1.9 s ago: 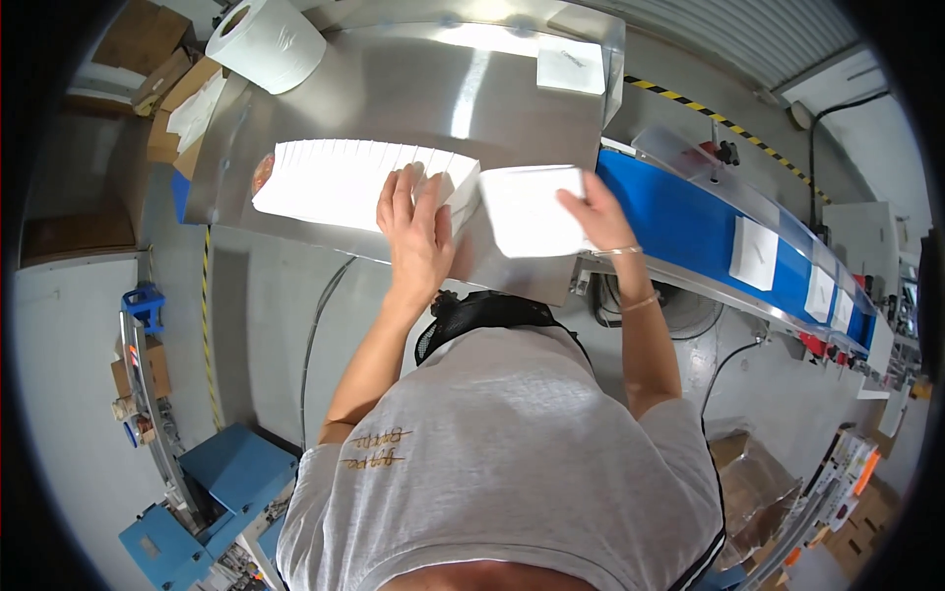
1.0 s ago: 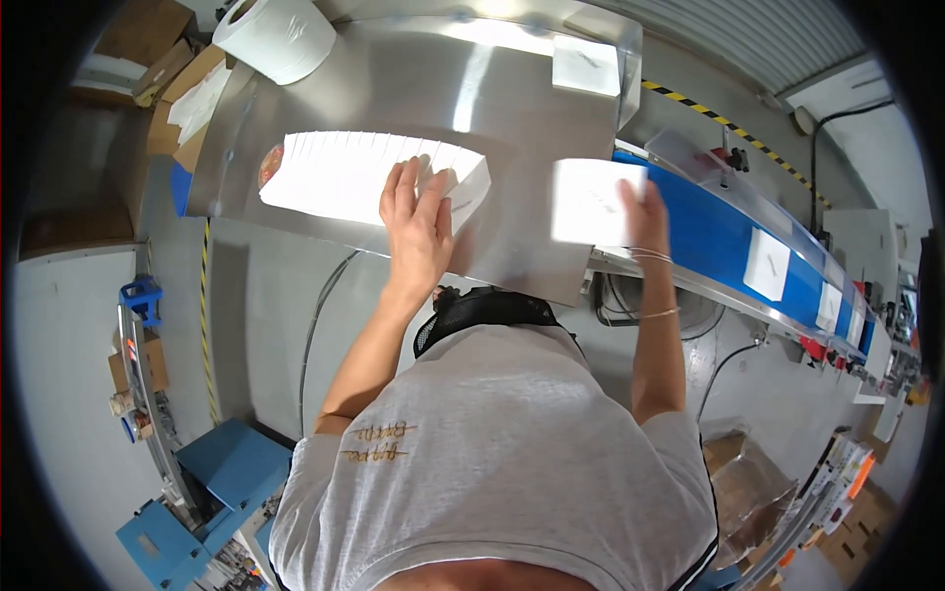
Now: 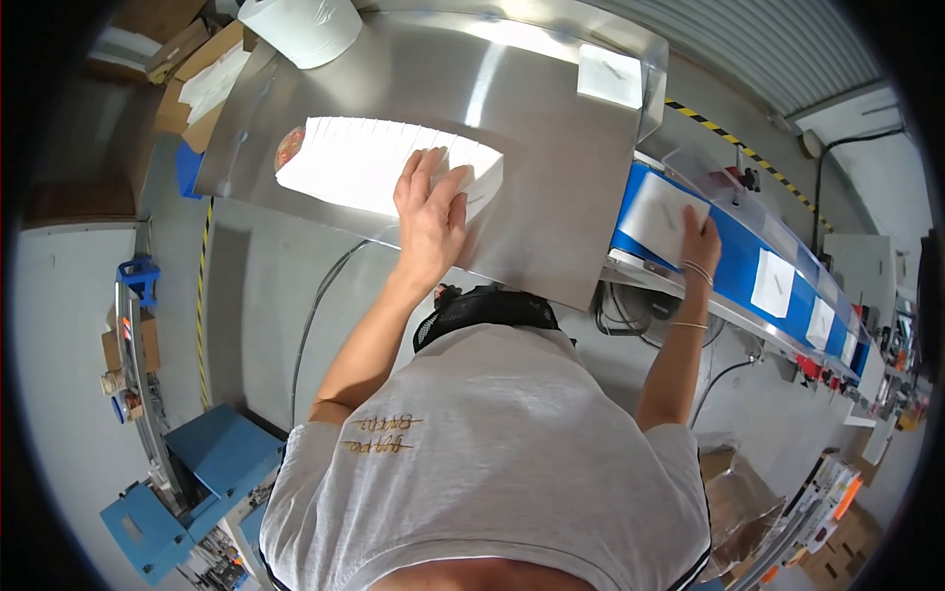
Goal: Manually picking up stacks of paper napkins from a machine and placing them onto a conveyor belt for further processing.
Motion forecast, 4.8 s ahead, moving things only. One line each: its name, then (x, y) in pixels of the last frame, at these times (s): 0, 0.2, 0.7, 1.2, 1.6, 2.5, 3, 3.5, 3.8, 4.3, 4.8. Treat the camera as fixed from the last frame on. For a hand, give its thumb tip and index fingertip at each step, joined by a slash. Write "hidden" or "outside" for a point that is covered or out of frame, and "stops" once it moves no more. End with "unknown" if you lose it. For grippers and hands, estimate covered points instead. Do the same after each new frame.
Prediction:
white napkin stack: (661, 217) (693, 233) (809, 319) (809, 319) (809, 319) (809, 319) hidden hidden hidden hidden hidden
white napkin stack: (486, 180) (492, 183) (576, 205) (820, 325) (820, 325) (820, 325) (820, 325) (820, 325) hidden hidden hidden
white napkin stack: hidden hidden (467, 179) (478, 182) (584, 199) (794, 307) (794, 307) (794, 307) (794, 307) (794, 307) hidden
white napkin stack: hidden hidden hidden hidden (457, 176) (580, 199) (766, 289) stops
white napkin stack: hidden hidden hidden hidden hidden (444, 172) (454, 176) (632, 203) (700, 238) stops
white napkin stack: hidden hidden hidden hidden hidden hidden hidden (431, 170) (425, 164) (500, 177) (763, 301)
left hand: (455, 198)/(465, 173) (454, 201)/(471, 179) (437, 192)/(442, 162) (445, 199)/(459, 174) (427, 184)/(432, 155) (412, 182)/(416, 154) (426, 194)/(442, 172) (398, 180)/(402, 152) (402, 181)/(414, 159) (392, 174)/(394, 146) (388, 176)/(397, 151)
right hand: (679, 208)/(687, 214) (657, 202)/(683, 184) (600, 187)/(601, 187) (544, 191)/(548, 155) (623, 194)/(619, 201) (613, 187)/(615, 193) (505, 186)/(508, 144) (655, 189)/(663, 192) (604, 183)/(623, 152) (553, 162)/(560, 153) (604, 167)/(621, 145)

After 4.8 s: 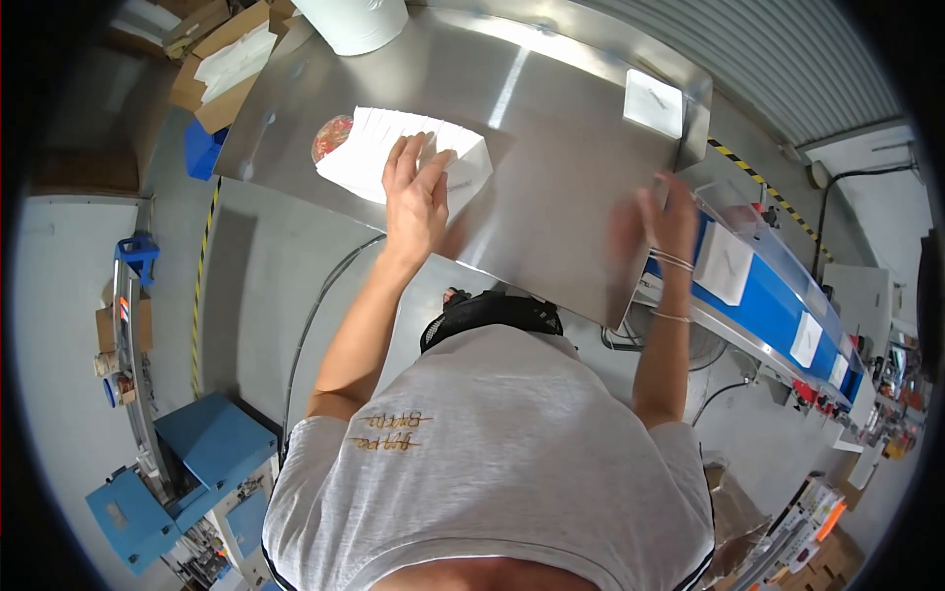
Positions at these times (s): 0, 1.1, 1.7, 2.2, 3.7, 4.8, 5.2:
white napkin stack: hidden (455, 169) (631, 214) (739, 273) (739, 273) hidden hidden
white napkin stack: hidden hidden (443, 165) (454, 168) (811, 342) (811, 342) hidden
white napkin stack: hidden hidden hidden hidden (525, 197) (850, 369) (850, 369)
left hand: (437, 179)/(451, 155) (428, 176)/(442, 157) (407, 169)/(414, 143) (423, 173)/(436, 156) (385, 157)/(386, 133) (394, 167)/(401, 143) (401, 159)/(370, 126)
right hand: (643, 193)/(662, 174) (574, 191)/(581, 157) (658, 206)/(662, 219) (504, 175)/(507, 138) (564, 182)/(572, 178) (450, 149)/(453, 116) (450, 165)/(447, 138)

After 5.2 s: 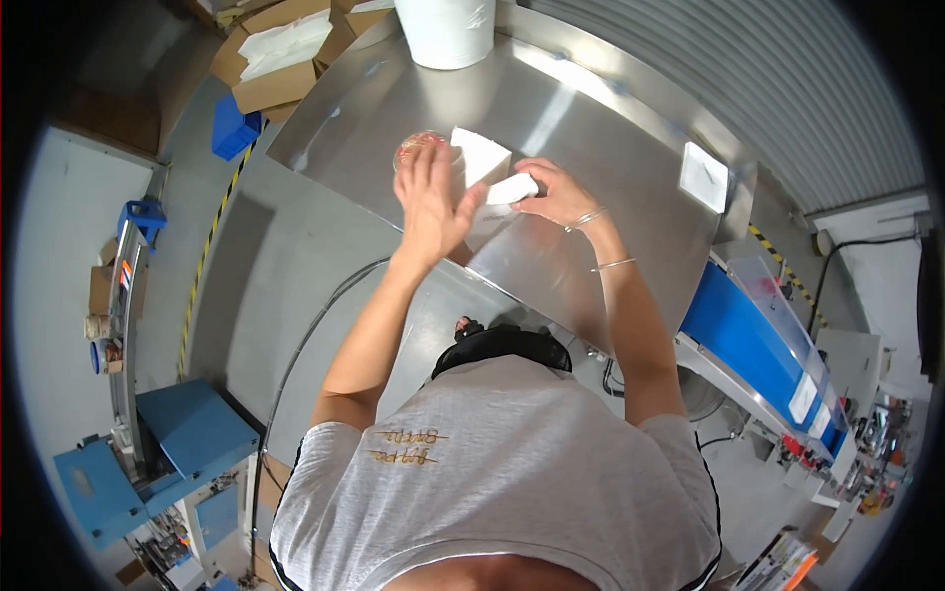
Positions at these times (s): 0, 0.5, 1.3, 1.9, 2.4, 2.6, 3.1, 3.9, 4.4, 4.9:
white napkin stack: (509, 194) (711, 301) (864, 432) (864, 432) (864, 432) (864, 432) (864, 432) hidden hidden hidden
white napkin stack: hidden (515, 203) (726, 331) (734, 335) (734, 333) (725, 325) (733, 324) (805, 390) stops
white napkin stack: hidden (645, 217) (678, 294) (691, 296) (704, 302) (701, 296) (706, 310) (676, 310) (772, 354) (837, 442)
white napkin stack: hidden (439, 141) (705, 292) (709, 296) (703, 292) (703, 287) (691, 280) (684, 283) (723, 335) (765, 366)
left hand: (478, 189)/(452, 148) (442, 170)/(429, 140) (655, 324)/(669, 281) (644, 315)/(664, 292) (638, 313)/(659, 297) (640, 314)/(659, 299) (631, 298)/(648, 276) (630, 290)/(641, 262) (661, 315)/(681, 308) (683, 306)/(692, 287)
right hand: (516, 202)/(515, 174) (700, 282)/(702, 282) (643, 318)/(665, 282) (654, 312)/(672, 271) (660, 308)/(673, 274) (658, 307)/(665, 276) (728, 311)/(728, 308) (679, 301)/(678, 283) (755, 325)/(762, 318) (715, 312)/(711, 305)

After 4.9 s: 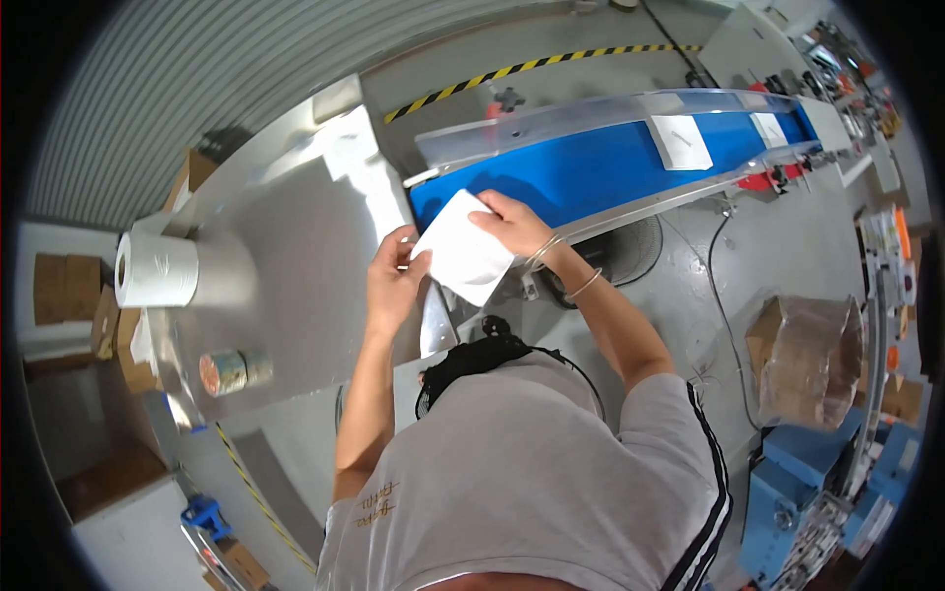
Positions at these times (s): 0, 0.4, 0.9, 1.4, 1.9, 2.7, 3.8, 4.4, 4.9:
white napkin stack: (464, 247) (660, 142) (795, 246) (795, 246) hidden hidden hidden hidden hidden
left hand: (423, 257)/(414, 234) (458, 265)/(455, 248) (468, 272)/(466, 271) (476, 253)/(473, 253) (497, 367)/(496, 365) (595, 564)/(592, 556) stops
right hand: (473, 214)/(475, 208) (648, 145)/(670, 137) (527, 402)/(530, 401) (489, 421)/(491, 419) (468, 493)/(468, 490) (463, 529)/(464, 530) unknown

